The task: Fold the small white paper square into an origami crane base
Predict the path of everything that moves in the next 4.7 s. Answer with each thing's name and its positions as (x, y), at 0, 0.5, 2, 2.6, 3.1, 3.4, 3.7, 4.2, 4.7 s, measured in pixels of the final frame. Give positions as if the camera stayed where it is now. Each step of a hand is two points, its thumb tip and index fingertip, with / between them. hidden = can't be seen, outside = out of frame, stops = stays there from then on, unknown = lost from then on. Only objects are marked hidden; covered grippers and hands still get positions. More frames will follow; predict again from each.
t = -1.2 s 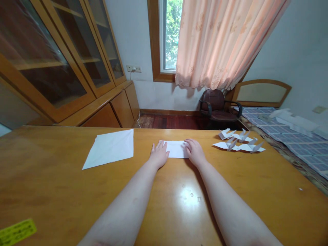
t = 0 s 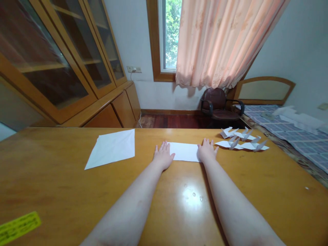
small white paper square: (183, 152) (177, 148) (179, 147) (179, 142) (176, 136) (178, 138) (179, 139) (184, 136) (180, 136)
left hand: (174, 153)/(169, 143) (171, 150)/(164, 141) (166, 147)/(164, 139) (164, 141)/(155, 133) (160, 138)/(160, 138) (170, 148)/(172, 149) (169, 151)/(175, 150) (169, 151)/(172, 147) (154, 145)/(156, 134)
right hand: (200, 144)/(205, 138) (181, 154)/(179, 145) (191, 147)/(194, 139) (190, 141)/(191, 140) (192, 141)/(193, 139) (192, 142)/(203, 129) (188, 149)/(183, 142) (185, 150)/(184, 144) (191, 151)/(188, 150)

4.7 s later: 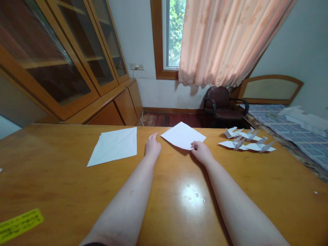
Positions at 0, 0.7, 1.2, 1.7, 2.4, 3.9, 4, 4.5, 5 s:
small white paper square: (183, 135) (181, 136) (182, 139) (182, 139) (181, 138) (182, 145) (185, 146) stops
left hand: (157, 143)/(158, 133) (165, 142)/(161, 130) (169, 145)/(170, 140) (169, 144)/(169, 144) (165, 140)/(163, 136) (168, 149)/(168, 146) (170, 149)/(170, 146) (165, 142)/(166, 138) (188, 164)/(185, 149)
right hand: (193, 150)/(191, 149) (199, 146)/(196, 144) (199, 146)/(196, 145) (194, 144)/(196, 145) (193, 145)/(198, 150) (191, 146)/(191, 140) (187, 149)/(187, 142) stops

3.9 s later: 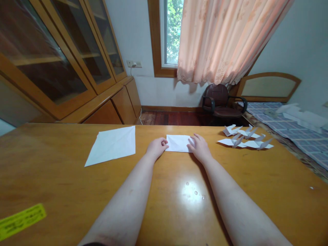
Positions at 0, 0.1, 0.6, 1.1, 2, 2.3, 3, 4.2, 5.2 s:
small white paper square: (181, 143) (183, 144) (183, 144) (184, 143) (181, 146) (180, 147) (179, 148) (181, 146) (179, 134)
left hand: (167, 147)/(167, 144) (169, 148)/(169, 145) (164, 140)/(165, 137) (187, 162)/(184, 148) (184, 151)/(178, 138) (182, 155)/(180, 144) (164, 144)/(159, 137) (173, 149)/(165, 137) (168, 141)/(170, 141)
right hand: (189, 145)/(190, 138) (186, 148)/(186, 141) stops

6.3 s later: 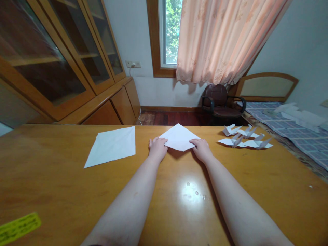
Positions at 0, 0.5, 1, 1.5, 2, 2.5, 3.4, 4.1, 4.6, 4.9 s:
left hand: (165, 146)/(168, 141) (168, 142)/(163, 134) (164, 144)/(157, 135) (183, 156)/(183, 146) (182, 154)/(175, 141) (179, 151)/(174, 143) (179, 152)/(172, 141) (180, 151)/(169, 140) stops
right hand: (193, 146)/(188, 142) (192, 142)/(193, 141) (192, 144)/(198, 139) (192, 144)/(198, 139) (192, 144)/(199, 139) (194, 144)/(199, 139) (193, 144)/(196, 142) (178, 157)/(176, 146) (179, 153)/(180, 143) (184, 149)/(186, 141)

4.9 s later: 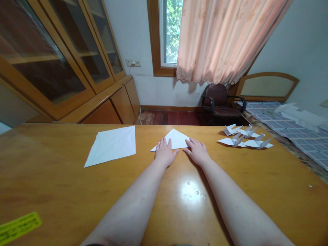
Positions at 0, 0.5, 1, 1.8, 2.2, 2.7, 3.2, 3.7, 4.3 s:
small white paper square: (175, 140) (176, 141) (176, 143) (177, 144) stops
left hand: (178, 149)/(169, 139) (176, 148)/(169, 139) (178, 149)/(172, 139) (180, 151)/(174, 141) (181, 151)/(176, 142) (181, 152)/(178, 143) (169, 144)/(166, 141) (167, 144)/(166, 143) (167, 144)/(170, 142)
right hand: (184, 148)/(186, 140) (192, 144)/(193, 144) (192, 144)/(194, 147) stops

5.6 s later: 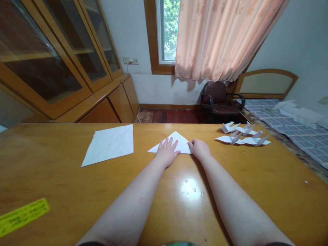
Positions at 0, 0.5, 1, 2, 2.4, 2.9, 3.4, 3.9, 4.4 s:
small white paper square: (176, 144) (176, 144) (176, 144) (170, 141) stops
right hand: (189, 142)/(192, 146) (189, 142)/(191, 146) (188, 143)/(191, 146) (173, 159)/(173, 144) (172, 159)/(173, 144) unknown

